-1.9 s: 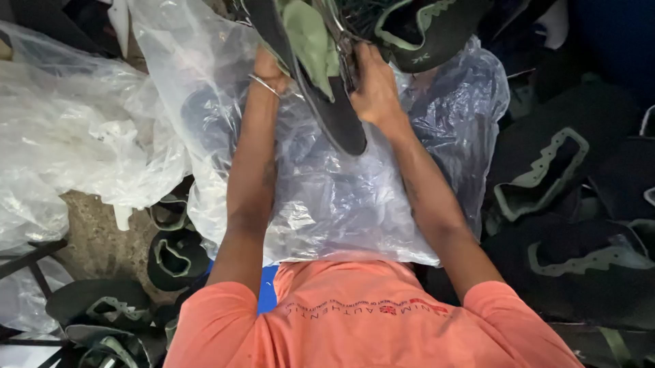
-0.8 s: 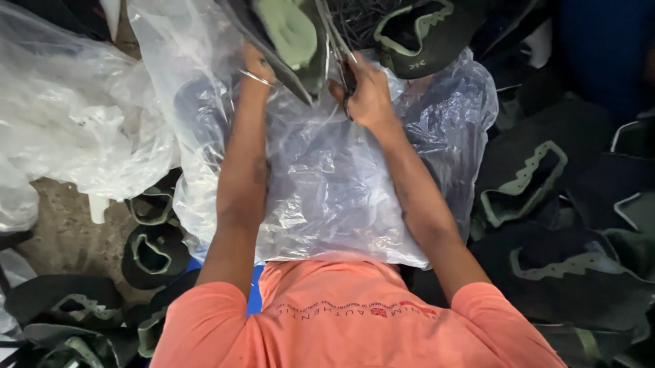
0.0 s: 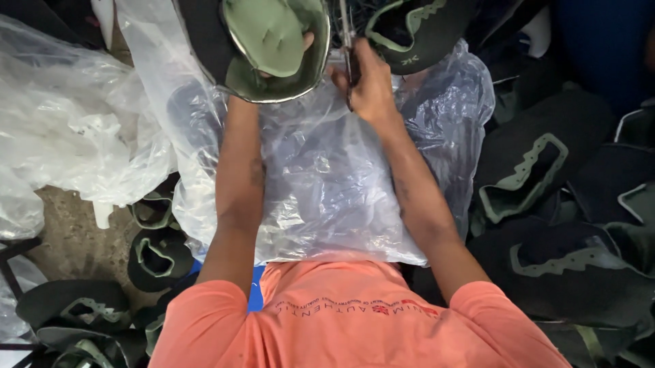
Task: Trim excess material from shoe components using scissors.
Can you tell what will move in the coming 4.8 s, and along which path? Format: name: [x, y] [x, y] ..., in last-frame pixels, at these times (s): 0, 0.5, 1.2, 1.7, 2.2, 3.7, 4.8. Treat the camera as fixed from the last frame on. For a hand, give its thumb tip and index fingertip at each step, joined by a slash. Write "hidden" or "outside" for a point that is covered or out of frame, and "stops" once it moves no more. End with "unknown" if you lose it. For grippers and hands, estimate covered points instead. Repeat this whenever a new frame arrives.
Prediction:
metal scissors: [348, 46] [341, 51] [347, 42] [357, 50] [345, 42] [395, 45] [350, 72]
black and green shoe upper: [261, 43] [263, 38] [271, 11] hidden hidden hidden hidden
black and green shoe upper: [418, 31] [418, 31] [418, 31] [418, 31] [418, 40] [333, 56] [300, 72]
left hand: [287, 17]/outside [296, 31]/[288, 10] [271, 29]/[272, 16] [393, 302]/[418, 312] [408, 81]/[416, 24] [286, 42]/[302, 46] [217, 30]/[231, 11]
right hand: [332, 69]/[348, 49] [334, 74]/[339, 55] [339, 73]/[348, 50] [344, 70]/[358, 53] [330, 74]/[348, 56] [365, 49]/[375, 19] [343, 95]/[350, 68]

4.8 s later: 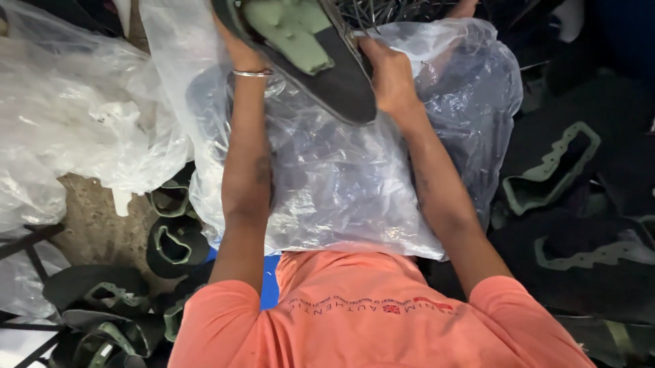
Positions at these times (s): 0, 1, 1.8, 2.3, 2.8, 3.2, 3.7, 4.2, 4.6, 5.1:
metal scissors: [354, 46] [350, 37] [351, 36] [404, 25] [369, 29] [341, 28] [373, 18] [399, 17] [410, 18] [413, 17]
black and green shoe upper: [305, 51] [293, 36] [304, 27] [314, 38] [274, 38] [250, 25] [283, 26] [326, 37] [310, 41] [296, 27]
left hand: [218, 12]/outside [268, 22]/[255, 1] [294, 33]/[297, 17] [309, 65]/[328, 43] [315, 48]/[314, 9] [283, 41]/[280, 2] [215, 59]/[216, 24] [195, 50]/[199, 19] [243, 36]/[246, 10] [254, 36]/[261, 17]
right hand: [347, 72]/[354, 41] [343, 59]/[354, 21] [347, 60]/[356, 28] [397, 19]/[379, 28] [347, 46]/[362, 1] [337, 52]/[342, 26] [356, 29]/outside [395, 26]/outside [403, 20]/outside [403, 25]/outside

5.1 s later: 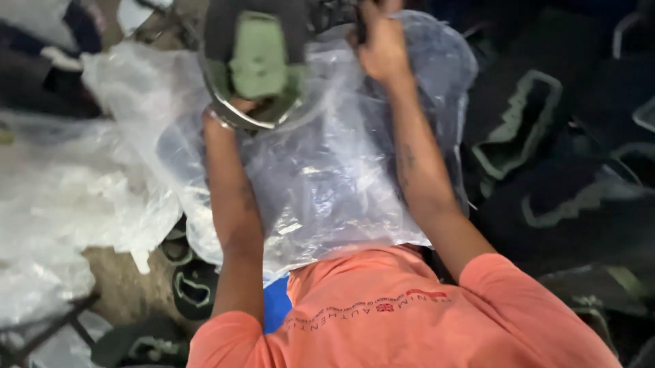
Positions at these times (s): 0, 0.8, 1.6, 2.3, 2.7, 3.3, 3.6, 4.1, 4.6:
metal scissors: [360, 22] [356, 23] outside outside outside outside outside [334, 27] [337, 13]
clear plastic sheet: [312, 169] [312, 169] [301, 120] [307, 130] [300, 134] [308, 130] [306, 135] [309, 142] [312, 153]
left hand: [218, 74]/[221, 55] [443, 240]/[493, 218] [301, 69]/[293, 47] [332, 73]/[325, 54] [331, 72]/[325, 55] [326, 68]/[323, 45] [324, 68]/[321, 48] [340, 85]/[326, 82] [340, 99]/[325, 86]
right hand: [353, 32]/[356, 5] [366, 49]/[367, 26] [398, 19]/outside [373, 4]/outside outside outside [371, 41]/outside [359, 67]/[357, 23] [341, 66]/[352, 10]

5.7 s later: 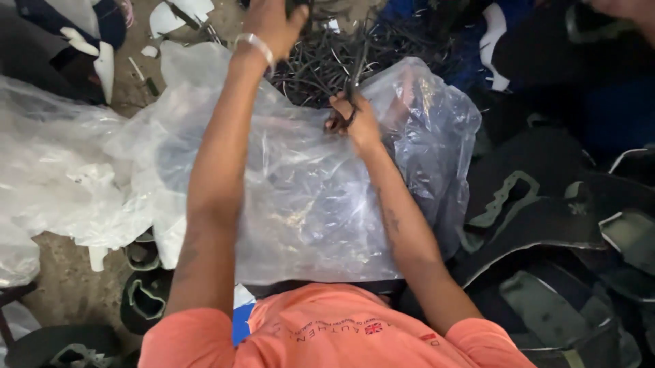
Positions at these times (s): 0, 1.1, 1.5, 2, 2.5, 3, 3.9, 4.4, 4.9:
metal scissors: [351, 90] [353, 86] [351, 90] [361, 88] [343, 109] [340, 105] [334, 97] [325, 102] [314, 97]
black and green shoe upper: [292, 8] [296, 21] [492, 51] hidden hidden hidden hidden hidden hidden
left hand: [304, 17]/[291, 16] [275, 38]/[258, 28] [371, 73]/[353, 49] [515, 218]/[601, 188] [439, 26]/outside unknown
right hand: [335, 99]/[337, 99] [330, 98]/[335, 108] [331, 99]/[338, 105] [335, 108]/[344, 93] [336, 100]/[342, 87] [341, 104]/[345, 94] [328, 103]/[341, 98] [340, 100]/[354, 91] [306, 120]/[316, 110]

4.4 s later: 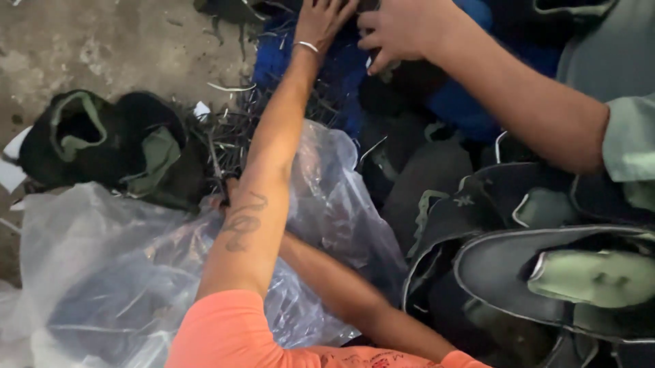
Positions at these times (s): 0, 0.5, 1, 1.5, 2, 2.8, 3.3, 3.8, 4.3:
metal scissors: [220, 179] [214, 177] [244, 177] [272, 152] [225, 161] [262, 139] [246, 133] [227, 155] [238, 159]
black and green shoe upper: hidden hidden [59, 200] [80, 192] [139, 175] stops
black and green shoe upper: hidden hidden [197, 136] [213, 132] [220, 130] [200, 160] [228, 185] [197, 225] [220, 195]
right hand: [232, 173]/[245, 161] [212, 199]/[222, 187] [231, 174]/[230, 178] [253, 160]/[260, 154] [232, 185]/[236, 160] [238, 170]/[257, 142] [239, 180]/[244, 152] [221, 198]/[224, 165] [231, 184]/[239, 158]

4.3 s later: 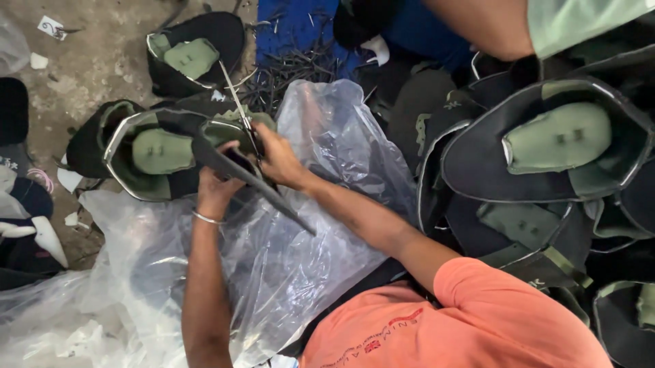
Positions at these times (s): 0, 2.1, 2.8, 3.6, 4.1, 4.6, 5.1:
metal scissors: [247, 125] [234, 167] [230, 167] [230, 168] [229, 164] [224, 167] [225, 158]
black and green shoe upper: [241, 164] [173, 200] [201, 193] [192, 190] [201, 196] [182, 197] [197, 178]
left hand: [245, 172]/[233, 144] [99, 189]/[110, 196] [140, 180]/[142, 181] [123, 193]/[137, 202] [136, 181]/[148, 183] [145, 176]/[146, 165] [166, 156]/[167, 150]
right hand: [248, 151]/[247, 123] [264, 187]/[241, 155] [256, 181]/[238, 163] [262, 173]/[240, 164] [251, 175]/[239, 160] [245, 180]/[236, 164] [248, 176]/[236, 158]

